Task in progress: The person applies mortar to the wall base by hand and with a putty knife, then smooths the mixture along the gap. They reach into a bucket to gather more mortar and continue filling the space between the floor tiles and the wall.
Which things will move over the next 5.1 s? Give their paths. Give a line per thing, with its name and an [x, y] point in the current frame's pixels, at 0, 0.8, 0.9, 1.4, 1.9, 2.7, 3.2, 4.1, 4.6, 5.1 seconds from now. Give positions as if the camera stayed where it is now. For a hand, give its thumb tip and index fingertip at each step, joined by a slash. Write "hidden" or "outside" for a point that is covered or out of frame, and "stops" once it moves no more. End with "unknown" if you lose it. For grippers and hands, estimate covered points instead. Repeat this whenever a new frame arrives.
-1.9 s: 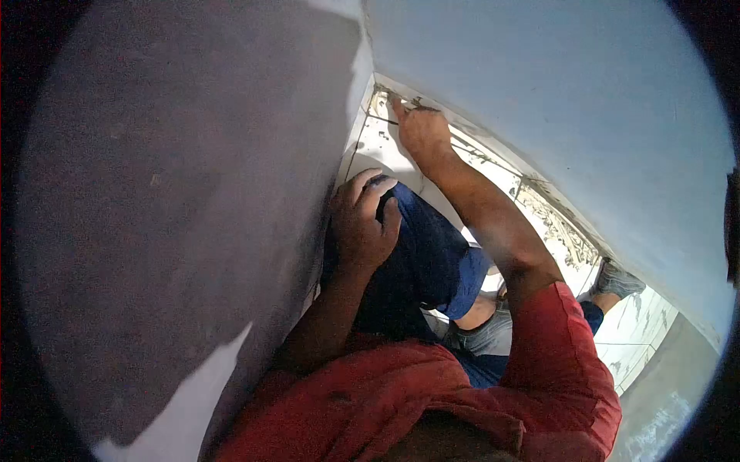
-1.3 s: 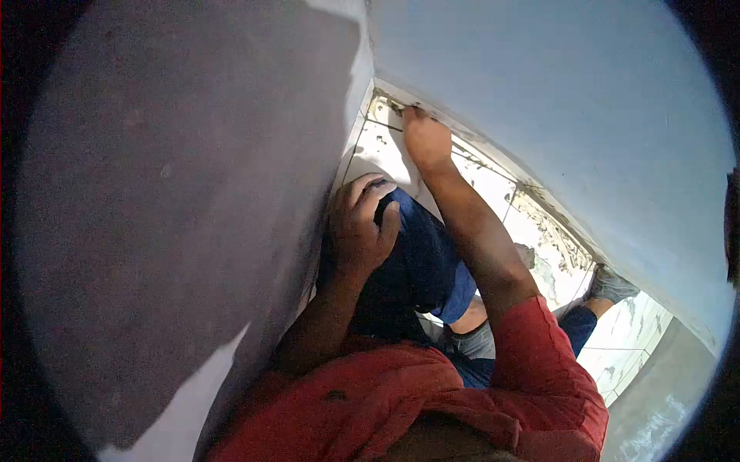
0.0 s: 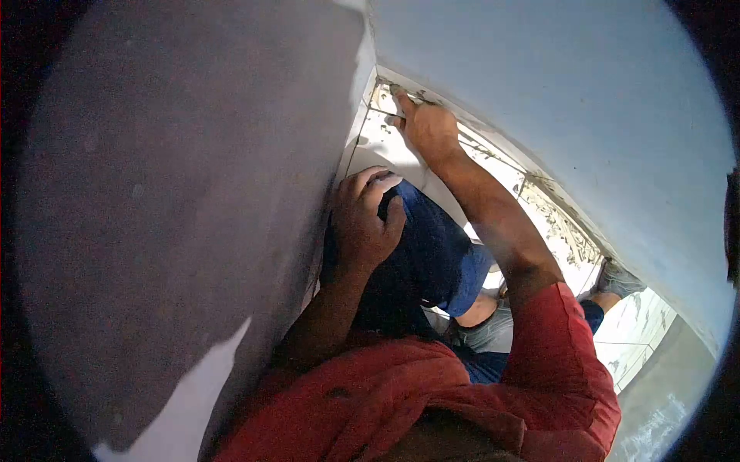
right hand: [394, 122]/[402, 94] [383, 116]/[394, 88] [391, 120]/[401, 91] [445, 154]/[454, 121] [470, 166]/[476, 136] [421, 168]/[437, 129] [487, 184]/[499, 151] [508, 197]/[526, 177] [520, 206]/[535, 185] [524, 212]/[540, 196]

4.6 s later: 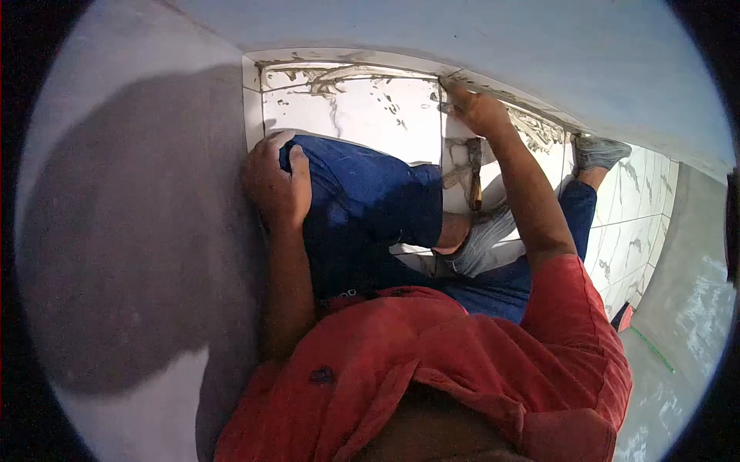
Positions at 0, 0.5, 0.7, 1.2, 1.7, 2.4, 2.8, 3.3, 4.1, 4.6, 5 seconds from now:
right hand: [445, 111]/[454, 86] [453, 115]/[463, 94] [430, 112]/[436, 88] [421, 109]/[429, 82] [402, 102]/[405, 73] [348, 107]/[349, 74] [343, 94]/[340, 65] [391, 99]/[393, 71] [312, 88]/[311, 62] [436, 106]/[437, 73] [298, 114]/[291, 80]

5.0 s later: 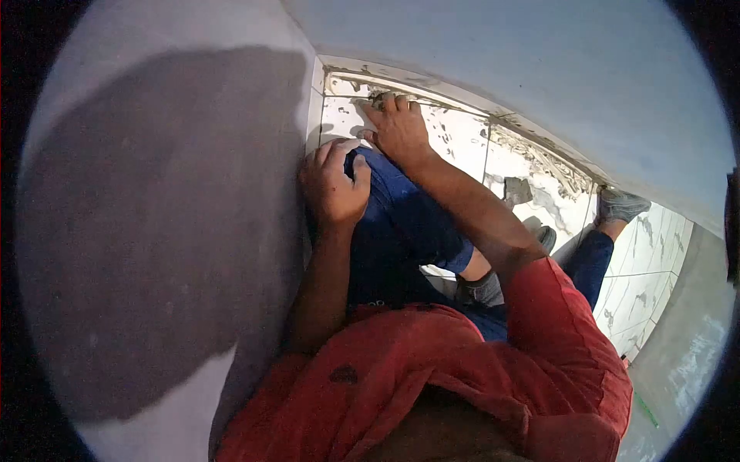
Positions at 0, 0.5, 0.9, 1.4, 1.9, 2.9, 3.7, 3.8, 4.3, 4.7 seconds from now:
left hand: [358, 157]/[353, 143] [359, 159]/[352, 144] [358, 157]/[350, 142] [362, 157]/[354, 143] [364, 159]/[358, 144] [375, 157]/[371, 144] [373, 158]/[367, 144] stops
right hand: [361, 125]/[361, 92] [401, 126]/[414, 90] [474, 146]/[487, 118] [495, 153]/[509, 131] [546, 174]/[561, 162] [549, 155]/[559, 156] [507, 142]/[518, 139] [499, 147]/[510, 137] [490, 129]/[506, 134] [475, 130]/[493, 130]

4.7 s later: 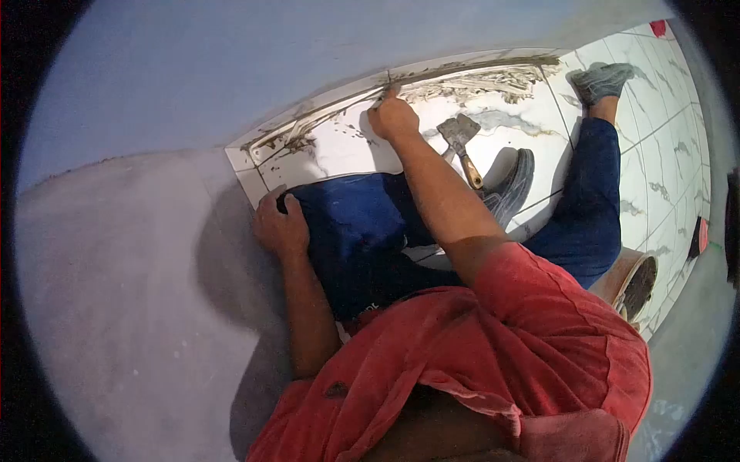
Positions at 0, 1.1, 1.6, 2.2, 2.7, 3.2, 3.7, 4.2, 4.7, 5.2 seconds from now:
right hand: [373, 110]/[395, 95] [354, 132]/[362, 104] [317, 148]/[321, 121] [286, 155]/[274, 133] [352, 131]/[341, 103] [436, 108]/[426, 80] [551, 70]/[561, 68] [534, 71]/[541, 67] [524, 59]/[531, 61] [493, 66]/[505, 64]

